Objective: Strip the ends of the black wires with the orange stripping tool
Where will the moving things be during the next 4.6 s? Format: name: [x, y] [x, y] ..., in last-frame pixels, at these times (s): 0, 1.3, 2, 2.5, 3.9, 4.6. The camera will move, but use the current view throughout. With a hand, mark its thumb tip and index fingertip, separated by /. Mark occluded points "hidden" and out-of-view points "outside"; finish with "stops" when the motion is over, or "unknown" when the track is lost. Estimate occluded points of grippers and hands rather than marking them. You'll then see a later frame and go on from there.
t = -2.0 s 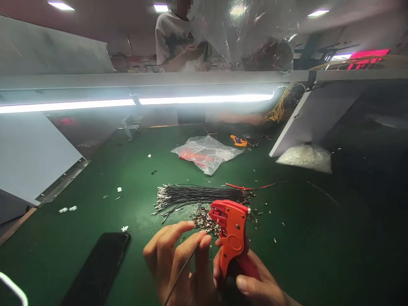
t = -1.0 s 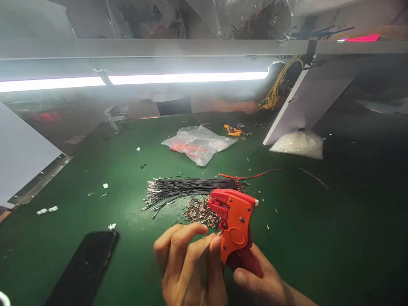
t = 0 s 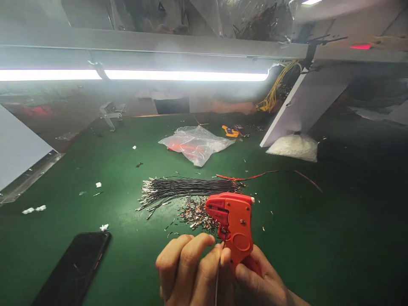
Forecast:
orange wire stripping tool: [238, 232] [225, 222] [235, 219] [235, 219] [230, 235] [228, 238]
black wire with metal terminal: [217, 277] [179, 231] [183, 203] [185, 199] [135, 207] [146, 205]
left hand: [217, 245]/[222, 253] [207, 224]/[211, 232] [208, 217]/[204, 234] [210, 215]/[209, 233] [149, 207]/[149, 210] [168, 209]/[164, 215]
right hand: [238, 269]/[220, 273] [232, 246]/[218, 261] [236, 259]/[215, 234] [239, 258]/[216, 238] [230, 288]/[206, 262] [228, 288]/[203, 268]

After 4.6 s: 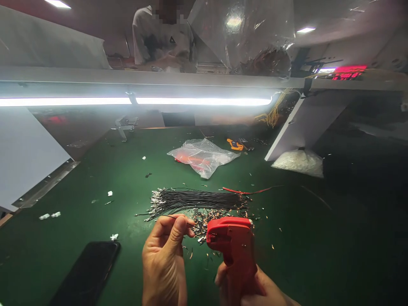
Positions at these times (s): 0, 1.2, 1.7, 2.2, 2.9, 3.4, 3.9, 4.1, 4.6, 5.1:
orange wire stripping tool: [238, 253] [241, 244] [238, 250] [239, 252] [241, 254] [240, 250] [243, 246] [243, 246] [241, 248] [241, 252]
black wire with metal terminal: [166, 215] [170, 230] [163, 226] [167, 223] [173, 223] [173, 222] [171, 223] [177, 224] [174, 222] [172, 223]
left hand: [186, 219]/[180, 225] [200, 221]/[207, 232] [198, 219]/[201, 241] [199, 218]/[201, 244] [205, 224]/[199, 250] [203, 220]/[200, 251] [207, 222]/[203, 242] [205, 220]/[202, 244] [203, 220]/[197, 245] [203, 219]/[196, 249]
right hand: outside/[214, 284] [244, 288]/[241, 287] [250, 305]/[235, 303] outside/[231, 301] outside/[239, 301] outside [250, 293]/[237, 284] [249, 293]/[237, 286] [244, 295]/[224, 290] [239, 295]/[246, 305]

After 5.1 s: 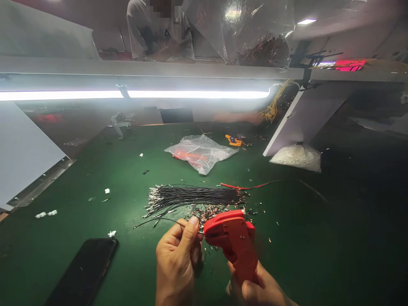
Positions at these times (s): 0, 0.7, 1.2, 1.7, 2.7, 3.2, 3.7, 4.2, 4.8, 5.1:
orange wire stripping tool: [238, 246] [234, 248] [239, 243] [237, 237] [258, 212] [258, 209] [254, 206] [246, 213] [238, 222] [235, 226]
black wire with metal terminal: [168, 219] [167, 218] [168, 222] [155, 226] [189, 257] [225, 281] [212, 281] [207, 247] [147, 221] [155, 254]
left hand: [199, 215]/[192, 244] [193, 211]/[194, 243] [200, 216]/[196, 244] [186, 214]/[191, 239] [231, 234]/[233, 236] [236, 255]/[245, 249] [226, 244]/[235, 254] [222, 238]/[228, 247] [182, 213]/[184, 231] [194, 234]/[199, 241]
right hand: [235, 288]/[242, 297] [243, 298]/[229, 305] [238, 282]/[238, 290] [248, 275]/[221, 272] [244, 238]/[237, 239] [246, 235]/[241, 237] [246, 233]/[234, 227] [236, 240]/[230, 245] [247, 255]/[227, 230] [245, 278]/[226, 269]

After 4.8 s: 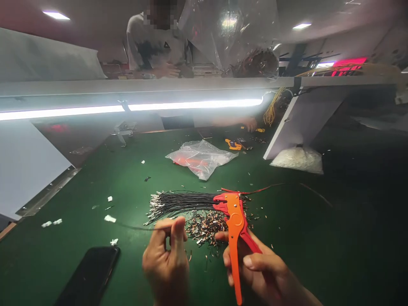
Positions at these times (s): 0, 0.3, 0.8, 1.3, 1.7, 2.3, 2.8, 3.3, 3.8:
orange wire stripping tool: [237, 228] [233, 233] [233, 236] [239, 227] [240, 224] [245, 244] [237, 253] [233, 253] [239, 254]
black wire with metal terminal: [147, 229] [154, 261] [171, 270] [232, 281] [225, 282] [153, 254] [154, 264] [160, 262] [163, 267]
left hand: [180, 220]/[183, 238] [192, 241]/[197, 248] [210, 250]/[215, 259] [244, 275]/[239, 276] [223, 253]/[224, 262] [191, 237]/[196, 249] [201, 238]/[204, 258] [202, 241]/[209, 261] [202, 244]/[209, 266]
right hand: [246, 263]/[226, 236] [243, 286]/[225, 277] [243, 301]/[222, 261] [243, 291]/[224, 249] [236, 283]/[217, 251] [239, 300]/[218, 261] outside/[211, 272] outside/[211, 290] outside/[212, 276]

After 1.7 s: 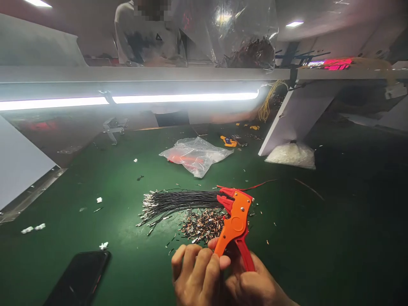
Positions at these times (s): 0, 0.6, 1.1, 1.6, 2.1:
orange wire stripping tool: [236, 223] [240, 244] [233, 253] [229, 253] [235, 253]
black wire with metal terminal: [220, 285] [142, 261] [143, 272] [149, 269] [153, 274]
left hand: [218, 254]/[219, 263] [183, 240]/[189, 252] [194, 240]/[198, 261] [196, 244]/[203, 264] [196, 246]/[203, 269]
right hand: [232, 284]/[213, 251] [235, 303]/[213, 262] outside/[206, 275] outside/[206, 294] outside/[207, 277]

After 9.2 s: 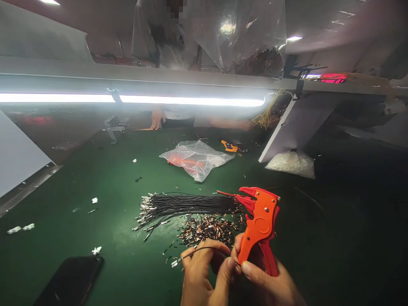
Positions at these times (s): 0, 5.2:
orange wire stripping tool: [260, 224] [236, 249]
black wire with metal terminal: [204, 248] [141, 267]
left hand: [227, 256]/[231, 260] [174, 237]/[176, 241]
right hand: [248, 263]/[238, 250] outside/[210, 276]

